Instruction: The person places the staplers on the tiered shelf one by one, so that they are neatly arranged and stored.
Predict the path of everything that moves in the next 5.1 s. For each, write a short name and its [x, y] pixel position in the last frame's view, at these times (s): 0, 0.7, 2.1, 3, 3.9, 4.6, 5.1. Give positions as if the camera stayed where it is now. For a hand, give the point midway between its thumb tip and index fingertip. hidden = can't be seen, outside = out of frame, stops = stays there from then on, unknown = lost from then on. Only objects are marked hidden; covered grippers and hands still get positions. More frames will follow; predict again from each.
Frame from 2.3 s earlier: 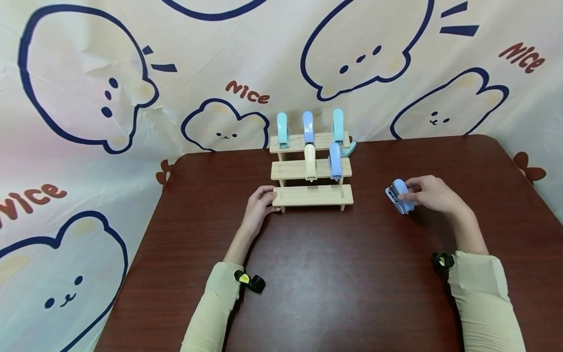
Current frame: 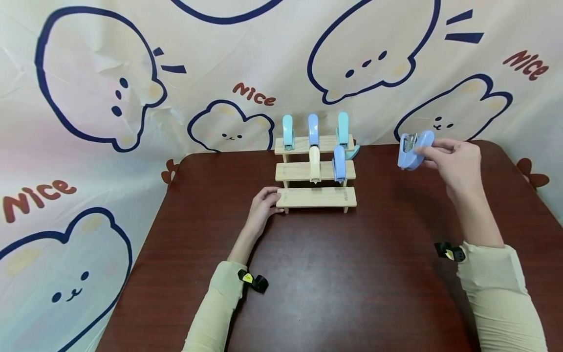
blue stapler: [413, 152] [387, 140] [315, 150] [291, 164] stops
right hand: [413, 144] [386, 131] [311, 143] [286, 165] [288, 165] [284, 164] [289, 152]

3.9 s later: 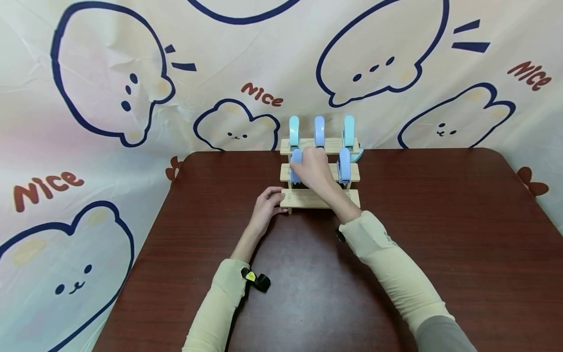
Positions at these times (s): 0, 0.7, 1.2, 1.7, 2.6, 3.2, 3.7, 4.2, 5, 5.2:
turquoise stapler: [357, 156] [357, 156] [357, 156] [357, 156] [362, 167] [376, 176] [388, 175] [392, 178] [389, 190] [389, 190]
right hand: [294, 166] [290, 164] [296, 153] [366, 129] [354, 157] [367, 170] [385, 164] [393, 172] [384, 182] [384, 183]

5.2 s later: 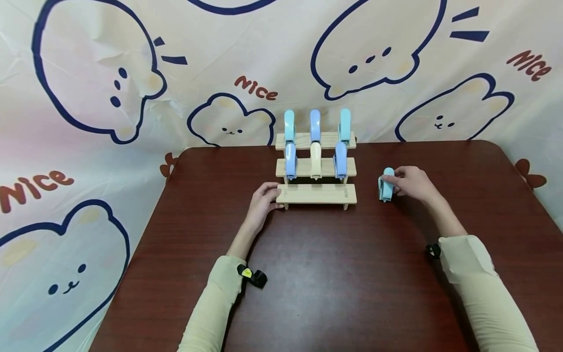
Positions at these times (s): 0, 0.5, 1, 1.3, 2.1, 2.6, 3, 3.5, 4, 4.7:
turquoise stapler: [386, 185] [386, 185] [396, 172] [405, 167] [377, 185] [362, 190] [354, 193] [345, 195] stops
right hand: [381, 178] [381, 179] [392, 168] [403, 163] [375, 180] [360, 185] [352, 190] [342, 192] [338, 192] [336, 191]

